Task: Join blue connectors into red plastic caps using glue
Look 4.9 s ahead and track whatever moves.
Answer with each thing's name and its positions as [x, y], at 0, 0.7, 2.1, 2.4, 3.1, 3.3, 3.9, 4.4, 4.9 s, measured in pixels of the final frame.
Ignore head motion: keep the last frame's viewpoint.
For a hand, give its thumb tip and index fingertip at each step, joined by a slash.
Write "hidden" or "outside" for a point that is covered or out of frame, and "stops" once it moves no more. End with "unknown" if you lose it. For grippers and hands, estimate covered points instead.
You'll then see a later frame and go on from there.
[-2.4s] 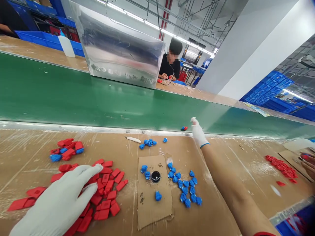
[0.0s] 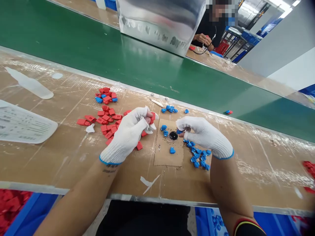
red plastic cap: [152, 117] [147, 115] [147, 115] [146, 116] [164, 133] [165, 135] [165, 135] [161, 133] [160, 136]
blue connector: [180, 130] [176, 136] [175, 134] [177, 132] [180, 130] [177, 132] [177, 134] [178, 136] [171, 136]
left hand: [152, 118]/[149, 116] [149, 117]/[141, 112] [150, 114]/[142, 112] [150, 116]/[141, 113] [168, 139]/[164, 130] [167, 138]/[166, 131] [166, 139]/[167, 131] [167, 138]/[159, 132] [163, 139]/[149, 143]
right hand: [185, 133]/[183, 133] [183, 137]/[175, 136] [178, 135]/[180, 136] [180, 134]/[181, 133] [177, 134]/[184, 134] [174, 136]/[180, 136] [172, 137]/[182, 141] [172, 140]/[178, 136] [168, 139]/[176, 145]

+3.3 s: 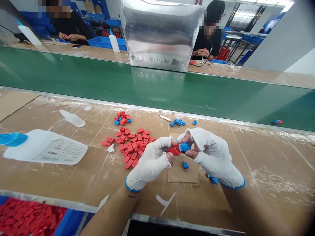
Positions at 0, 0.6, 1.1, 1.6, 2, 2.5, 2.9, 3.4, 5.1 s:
red plastic cap: [174, 150] [174, 151] [170, 149] [169, 152] [172, 153] [172, 161] [193, 183] [197, 185] [213, 109]
blue connector: [185, 147] [185, 149] [185, 151] [179, 151] [176, 151] [180, 164] [200, 183] [206, 186] hidden
left hand: [176, 153]/[175, 146] [175, 154]/[176, 147] [176, 154]/[168, 149] [173, 154]/[160, 159] [170, 150]/[171, 160] [180, 159]/[178, 168] [192, 187]/[191, 188] [194, 187]/[193, 188] [143, 137]/[146, 132]
right hand: [182, 151]/[188, 150] [181, 153]/[191, 156] [180, 156]/[185, 152] [177, 155]/[185, 161] [178, 153]/[183, 161] [192, 180]/[194, 167] [240, 177]/[182, 171] [218, 162]/[189, 169] [211, 108]/[211, 104]

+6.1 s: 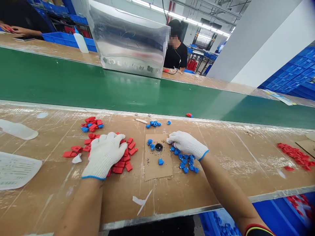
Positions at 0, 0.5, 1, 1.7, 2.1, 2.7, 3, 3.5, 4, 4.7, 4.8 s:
red plastic cap: hidden hidden hidden [125, 134] [123, 133] [124, 133] [125, 133] [125, 133] [143, 142] [143, 144] [142, 147]
blue connector: hidden [180, 126] [169, 133] [161, 145] [161, 146] [161, 144] [161, 144] [161, 144] [167, 137] [165, 142] [162, 145]
right hand: [169, 144]/[169, 143] [182, 126]/[177, 127] [168, 137]/[171, 133] [166, 146]/[162, 146] [167, 147]/[162, 146] [165, 143]/[162, 142] [165, 144]/[162, 142] [165, 143]/[163, 142] [168, 141]/[174, 135] [164, 146]/[172, 141] [162, 148]/[169, 142]

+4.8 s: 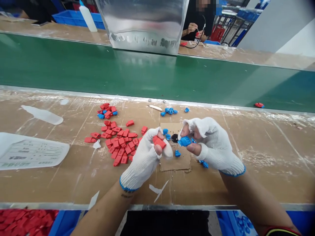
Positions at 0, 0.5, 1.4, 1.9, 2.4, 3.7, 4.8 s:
red plastic cap: [159, 142] [165, 147] [166, 150] [165, 150] [166, 151] [191, 179] hidden
blue connector: [185, 142] [183, 144] [179, 147] [176, 150] [172, 150] [200, 178] hidden
left hand: [162, 142]/[161, 139] [168, 147]/[168, 143] [170, 154]/[166, 149] [169, 152]/[160, 152] [168, 152]/[164, 161] [200, 186]/[198, 171] unknown
right hand: [184, 145]/[194, 140] [182, 150]/[192, 142] [177, 149]/[180, 142] [174, 155]/[179, 150] [167, 150]/[176, 156] [267, 168]/[208, 172] unknown

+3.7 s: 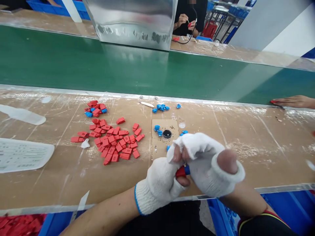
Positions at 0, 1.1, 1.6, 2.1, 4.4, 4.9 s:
red plastic cap: [181, 172] hidden hidden hidden [242, 101] [242, 101]
blue connector: [187, 170] hidden [188, 213] hidden [239, 102] [239, 102]

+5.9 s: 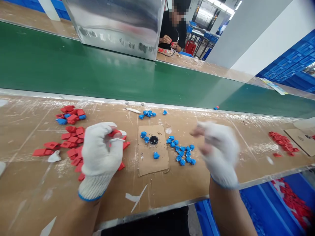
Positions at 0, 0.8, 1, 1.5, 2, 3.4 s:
red plastic cap: [115, 134] [122, 135] [124, 135] [119, 131] stops
blue connector: hidden hidden [159, 131] [155, 138] [154, 140] [158, 133]
left hand: [116, 138]/[113, 131] [129, 137]/[122, 135] [130, 138]/[123, 136] [126, 134]/[119, 127] [121, 132]/[117, 127] [121, 129]/[121, 128]

